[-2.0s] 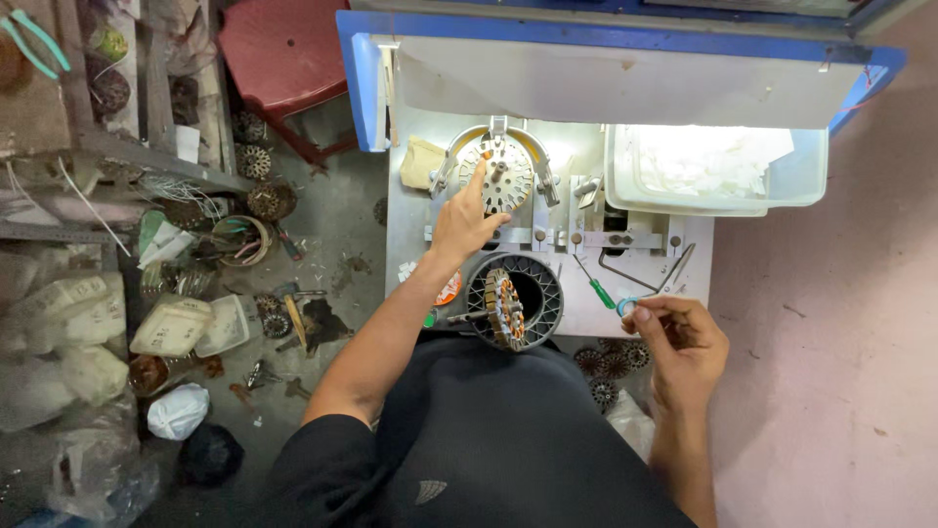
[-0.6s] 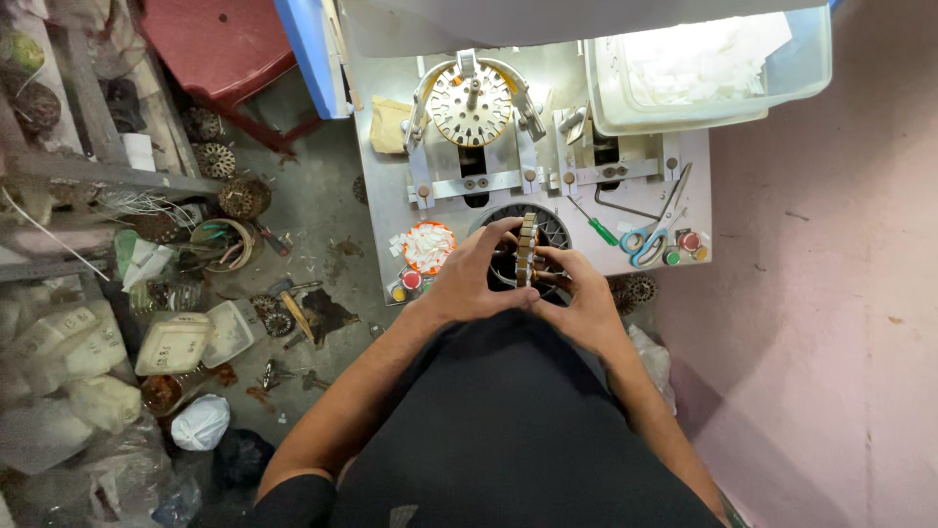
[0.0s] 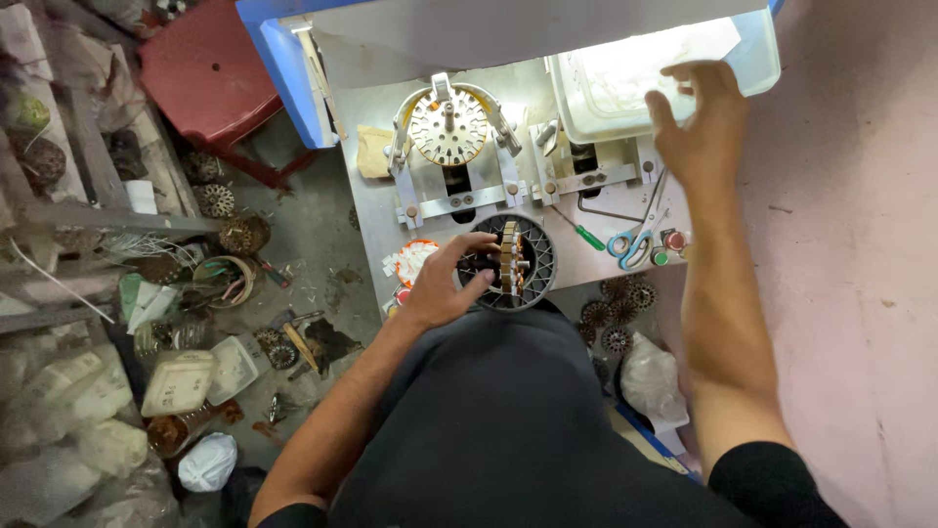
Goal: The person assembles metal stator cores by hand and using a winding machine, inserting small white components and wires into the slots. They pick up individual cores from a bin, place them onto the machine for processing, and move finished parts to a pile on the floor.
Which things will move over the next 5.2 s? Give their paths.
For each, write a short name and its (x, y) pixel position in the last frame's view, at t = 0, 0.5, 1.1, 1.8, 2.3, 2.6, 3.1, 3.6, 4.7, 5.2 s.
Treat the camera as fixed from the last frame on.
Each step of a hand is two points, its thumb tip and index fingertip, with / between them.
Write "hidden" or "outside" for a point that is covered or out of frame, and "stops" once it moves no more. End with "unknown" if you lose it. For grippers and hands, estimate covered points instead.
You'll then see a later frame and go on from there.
bunch of white insulation papers: hidden hidden (717, 54) (587, 228) (582, 280) (567, 291) (563, 285) hidden hidden hidden
small white insulation piece: hidden hidden hidden hidden (533, 268) (506, 272) (518, 268) (512, 267) (514, 244) (519, 252)
left hand: (485, 273)/(487, 238) (374, 280)/(366, 268) (394, 223)/(390, 214) (573, 227)/(564, 220) (528, 259)/(538, 259) (501, 259)/(506, 247) (507, 269)/(510, 260) (500, 272)/(502, 264) (505, 255)/(502, 245) (498, 254)/(503, 246)
right hand: (649, 100)/(663, 81) (637, 92)/(655, 56) (693, 57)/(696, 34) (584, 226)/(580, 208) (605, 224)/(600, 276) (533, 280)/(536, 271) (532, 265)/(533, 259) (521, 277)/(523, 267) (521, 250)/(520, 239) (527, 256)/(530, 244)

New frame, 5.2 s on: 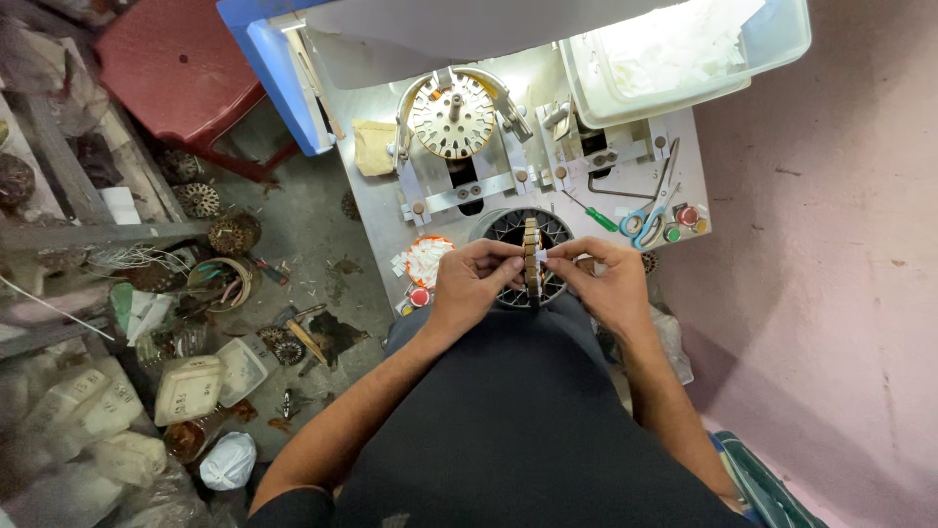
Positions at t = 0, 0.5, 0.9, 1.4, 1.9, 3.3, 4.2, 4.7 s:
copper-wound stator core with shaft: (532, 258) (533, 259) (533, 250) (533, 238) (533, 238) (535, 260) stops
small white insulation piece: hidden hidden hidden (582, 286) (560, 264) (542, 251) stops
left hand: (520, 261)/(523, 252) (522, 263)/(523, 256) (557, 279)/(563, 260) (575, 287)/(574, 268) (551, 267)/(551, 253) (552, 306)/(536, 218) (521, 265)/(522, 255) (520, 262)/(521, 252)
right hand: (550, 260)/(551, 248) (544, 263)/(545, 251) (620, 216)/(566, 237) (623, 237)/(570, 256) (569, 266)/(574, 257) (551, 258)/(550, 247) (550, 260)/(550, 249) (545, 264)/(541, 246)

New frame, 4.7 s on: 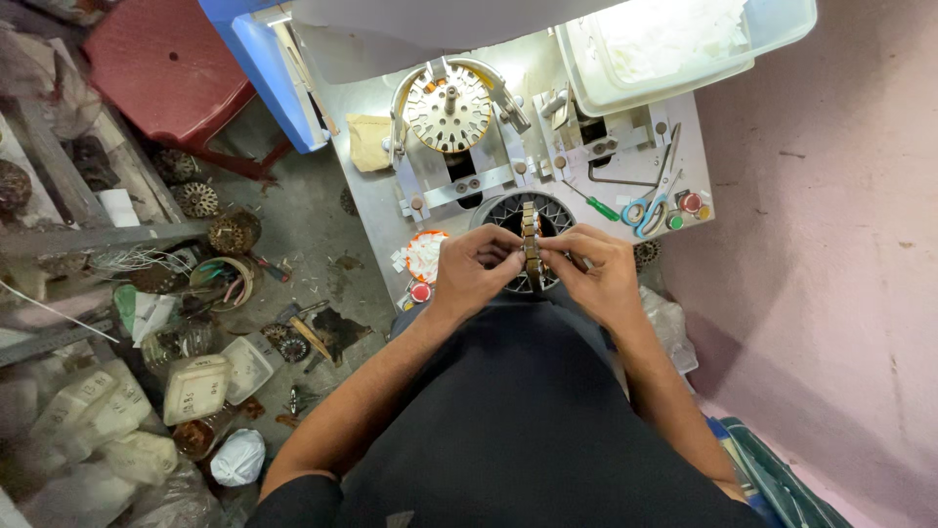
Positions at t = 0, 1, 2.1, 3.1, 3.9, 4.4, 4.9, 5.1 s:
small white insulation piece: hidden (541, 264) (549, 251) (546, 226) (544, 245) (541, 244) (538, 240) hidden
left hand: (519, 253)/(520, 243) (539, 247)/(548, 245) (541, 254)/(536, 245) (554, 278)/(529, 200) (541, 275)/(522, 212) (521, 251)/(521, 239) (522, 247)/(522, 235) (528, 258)/(531, 233)
right hand: (544, 254)/(540, 236) (554, 259)/(556, 251) (556, 251)/(560, 246) (554, 234)/(555, 216) (551, 255)/(553, 234) (550, 247)/(552, 236) (546, 248)/(547, 235) (562, 225)/(555, 220)

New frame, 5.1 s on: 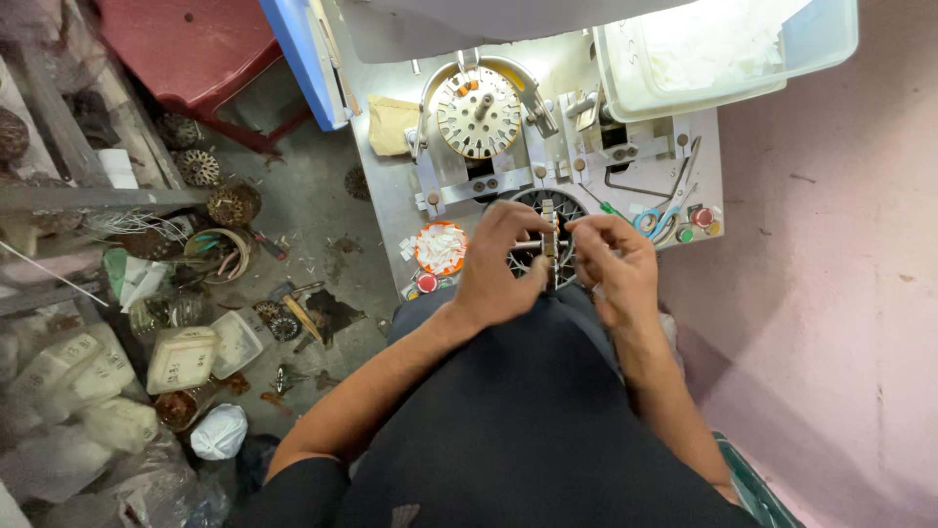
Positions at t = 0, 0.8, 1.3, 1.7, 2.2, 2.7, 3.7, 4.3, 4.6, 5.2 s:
copper-wound stator core with shaft: (550, 242) (553, 231) (553, 231) (553, 231) (557, 251) (557, 255) (559, 247) (560, 249) (564, 229) (564, 229)
small white insulation piece: hidden (563, 270) (576, 262) (576, 271) (581, 239) (563, 244) (562, 246) (561, 242) hidden hidden
left hand: (546, 263)/(552, 238) (566, 253)/(575, 240) (569, 270)/(569, 256) (569, 284)/(568, 274) (570, 288)/(559, 208) (568, 302)/(562, 210) (544, 251)/(544, 241) (544, 246)/(546, 236) (569, 265)/(573, 249) (586, 291)/(588, 283)
right hand: (582, 232)/(575, 227) (568, 277)/(569, 267) (586, 263)/(594, 254) (576, 279)/(584, 273) (585, 248)/(588, 225) (570, 245)/(570, 235) (569, 250)/(571, 238) (569, 245)/(570, 237) (640, 223)/(581, 212) (626, 228)/(567, 231)

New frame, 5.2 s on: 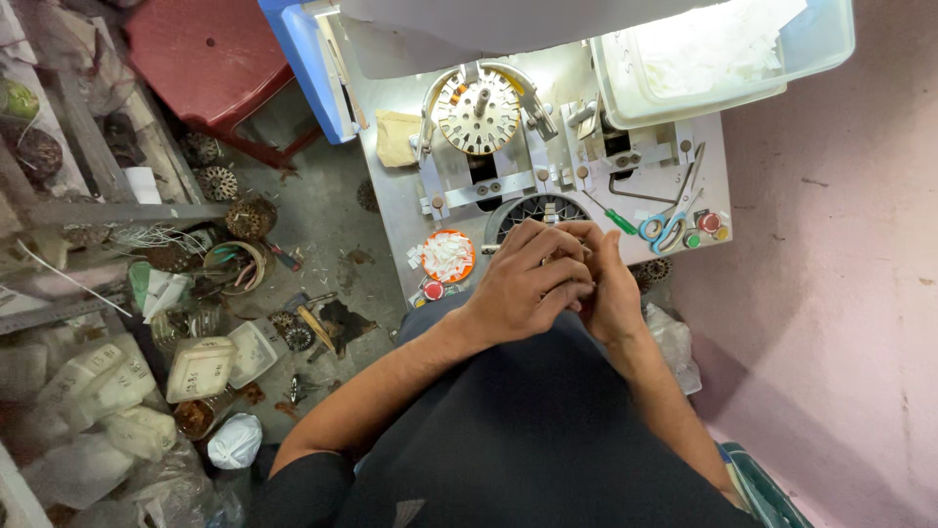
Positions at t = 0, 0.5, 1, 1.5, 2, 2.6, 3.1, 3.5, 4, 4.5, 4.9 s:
copper-wound stator core with shaft: (550, 217) (550, 217) (550, 217) (550, 217) (550, 217) (551, 246) (550, 232) (550, 225) (550, 225) (550, 225) (552, 232)
bunch of white insulation papers: (586, 286) (583, 295) hidden hidden hidden hidden hidden (611, 271) hidden hidden hidden
small white insulation piece: hidden hidden (553, 258) (567, 254) (556, 258) (557, 244) (557, 244) (564, 258) (562, 270) (558, 265) (564, 243)
left hand: (580, 289)/(580, 281) (579, 288)/(587, 277) (550, 245)/(552, 232) (560, 261)/(556, 250) (548, 266)/(551, 256) (566, 295)/(551, 204) (550, 275)/(536, 213) (553, 277)/(554, 261) (557, 270)/(553, 259) (553, 270)/(550, 263) (548, 262)/(542, 238)
right hand: (619, 228)/(562, 232) (606, 233)/(574, 254) (564, 269)/(571, 260) (578, 259)/(585, 252) (566, 262)/(565, 243) (565, 246)/(567, 234) (562, 246)/(568, 238) (570, 267)/(578, 255) (569, 276)/(571, 265) (565, 271)/(568, 257) (570, 247)/(573, 232)

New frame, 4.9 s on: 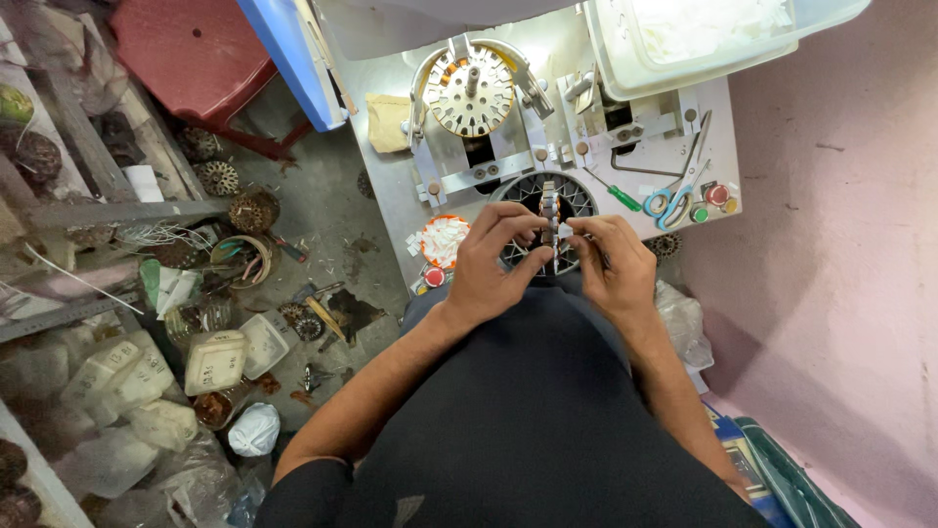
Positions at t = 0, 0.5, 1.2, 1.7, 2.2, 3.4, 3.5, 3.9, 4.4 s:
left hand: (548, 251)/(541, 227) (544, 244)/(540, 225) (537, 239)/(538, 225) (534, 242)/(537, 223) (526, 236)/(527, 212) (547, 250)/(538, 229) (540, 242)/(539, 221) (551, 249)/(547, 232) (544, 263)/(546, 258)
right hand: (571, 235)/(573, 219) (557, 231)/(563, 220) (559, 234)/(561, 224) (618, 293)/(612, 241) unknown

